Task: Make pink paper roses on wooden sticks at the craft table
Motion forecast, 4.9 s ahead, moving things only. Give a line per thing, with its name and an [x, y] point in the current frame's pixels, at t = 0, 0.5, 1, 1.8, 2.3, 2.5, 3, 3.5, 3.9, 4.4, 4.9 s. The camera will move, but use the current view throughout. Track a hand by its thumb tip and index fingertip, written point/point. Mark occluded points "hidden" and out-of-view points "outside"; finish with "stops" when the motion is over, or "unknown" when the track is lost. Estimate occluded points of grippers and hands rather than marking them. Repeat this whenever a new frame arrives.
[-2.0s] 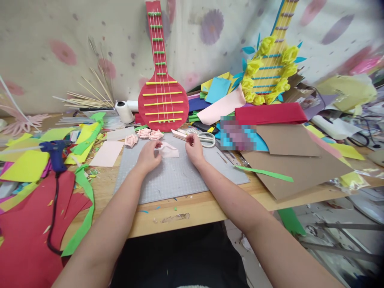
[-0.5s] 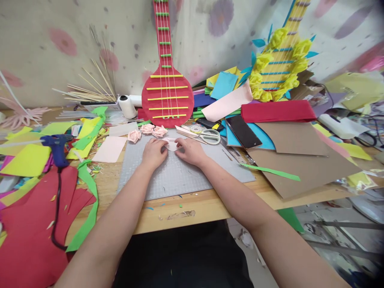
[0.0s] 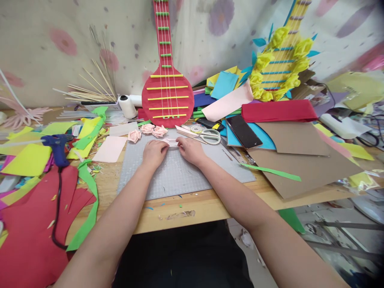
folded pink paper strip: [172, 143] [173, 144] [173, 144] [173, 145] [175, 145] [175, 144] [176, 145] [174, 149] stops
left hand: [168, 148]/[170, 147] [167, 147]/[167, 141] [168, 146]/[165, 138] [170, 146]/[171, 147] [164, 148]/[170, 146] [164, 148]/[169, 145] [169, 142]/[170, 139] [168, 148]/[170, 139] [171, 148]/[172, 138] [170, 151]/[173, 143] [172, 152]/[174, 151]

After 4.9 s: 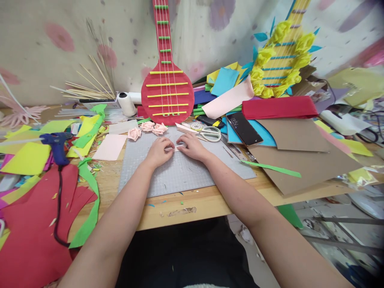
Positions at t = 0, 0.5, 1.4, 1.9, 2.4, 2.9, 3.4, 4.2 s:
folded pink paper strip: [176, 149] [172, 134] [170, 139] stops
left hand: [172, 150]/[174, 149] [170, 135]/[168, 134] [167, 135]/[167, 136] [171, 136]/[170, 135] [171, 137]/[170, 135] [168, 136]/[167, 134] [174, 137]/[171, 133] [171, 136]/[171, 135]
right hand: [178, 148]/[177, 144] [177, 139]/[181, 136] [173, 146]/[178, 140] [173, 146]/[177, 141] [172, 146]/[177, 142] [174, 146]/[175, 144] [172, 141]/[172, 145] [169, 143]/[172, 147]

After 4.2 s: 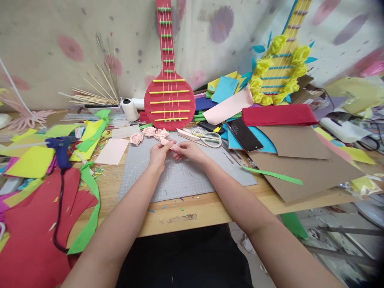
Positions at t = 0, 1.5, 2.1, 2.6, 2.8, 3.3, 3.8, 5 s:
folded pink paper strip: [185, 132] [185, 132] [185, 132] [183, 130] [172, 135] [172, 143] hidden hidden
left hand: [173, 142]/[173, 140] [169, 142]/[166, 139] [168, 142]/[164, 142] [164, 142]/[164, 140] [168, 143]/[168, 140] [168, 143]/[168, 142] [170, 143]/[169, 142] [168, 140]/[165, 143]
right hand: [171, 148]/[174, 152] [178, 147]/[180, 150] [184, 140]/[182, 144] [191, 132]/[189, 131] [181, 138]/[181, 138] [174, 146]/[178, 145] [174, 146]/[176, 145] [169, 155]/[172, 149]

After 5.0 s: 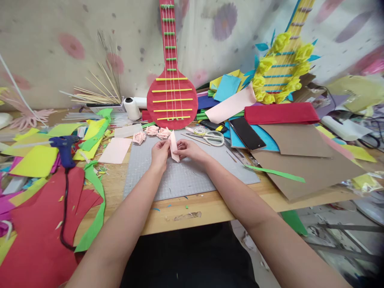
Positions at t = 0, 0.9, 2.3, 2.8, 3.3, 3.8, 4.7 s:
folded pink paper strip: [174, 147] [175, 149] [169, 143] [170, 142] [166, 141] [168, 140] [174, 151]
left hand: [171, 139]/[169, 142] [180, 141]/[181, 144] [170, 136]/[175, 137] [172, 136]/[174, 139] [169, 137]/[172, 135] [172, 139]/[174, 135] [180, 147]/[182, 148]
right hand: [173, 153]/[176, 148] [173, 156]/[172, 150] [172, 146]/[174, 149] [170, 150]/[172, 148] [171, 149]/[178, 139] [173, 145]/[181, 136] [179, 141]/[182, 143]

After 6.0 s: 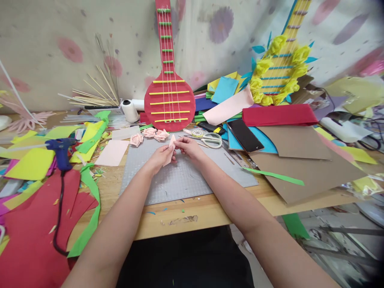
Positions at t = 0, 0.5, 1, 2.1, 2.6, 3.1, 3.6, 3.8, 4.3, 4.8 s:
folded pink paper strip: [170, 149] [175, 145] [171, 156] [172, 150] [177, 149] [180, 145] [178, 138] [178, 142] [182, 141] [179, 141]
left hand: [176, 146]/[176, 150] [182, 149]/[180, 154] [181, 149]/[185, 156] [182, 150]/[183, 154] [179, 148]/[181, 155] [178, 149]/[179, 154] [167, 139]/[165, 144] [172, 142]/[166, 141] [170, 144]/[159, 142] [160, 141]/[151, 139]
right hand: [173, 142]/[177, 144] [170, 144]/[174, 148] [175, 140]/[174, 145] [174, 142]/[179, 148] [179, 136]/[185, 144] [186, 131]/[192, 139] [187, 135]/[196, 139] [185, 136]/[194, 140] [191, 137]/[193, 141] [187, 137]/[188, 140]

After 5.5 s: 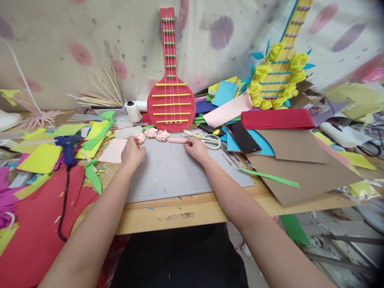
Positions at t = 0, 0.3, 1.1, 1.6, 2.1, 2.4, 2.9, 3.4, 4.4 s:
pink paper square stack: [112, 150] [118, 147] [119, 149] [125, 135] [159, 153] [158, 154] [159, 153] [158, 154] [118, 155]
left hand: [142, 147]/[137, 140] [127, 151]/[124, 149] [126, 152]/[125, 153] [132, 143]/[130, 145] [155, 143]/[151, 141] [161, 152]/[155, 145] [154, 149]/[152, 146] [152, 150]/[151, 147] [110, 153]/[107, 150]
right hand: [186, 145]/[184, 145] [187, 142]/[185, 143] [188, 142]/[185, 142] [175, 144]/[174, 142] [163, 147]/[162, 146] [166, 148]/[167, 147] [168, 148]/[173, 148] [170, 148]/[174, 149] [184, 150]/[184, 142]

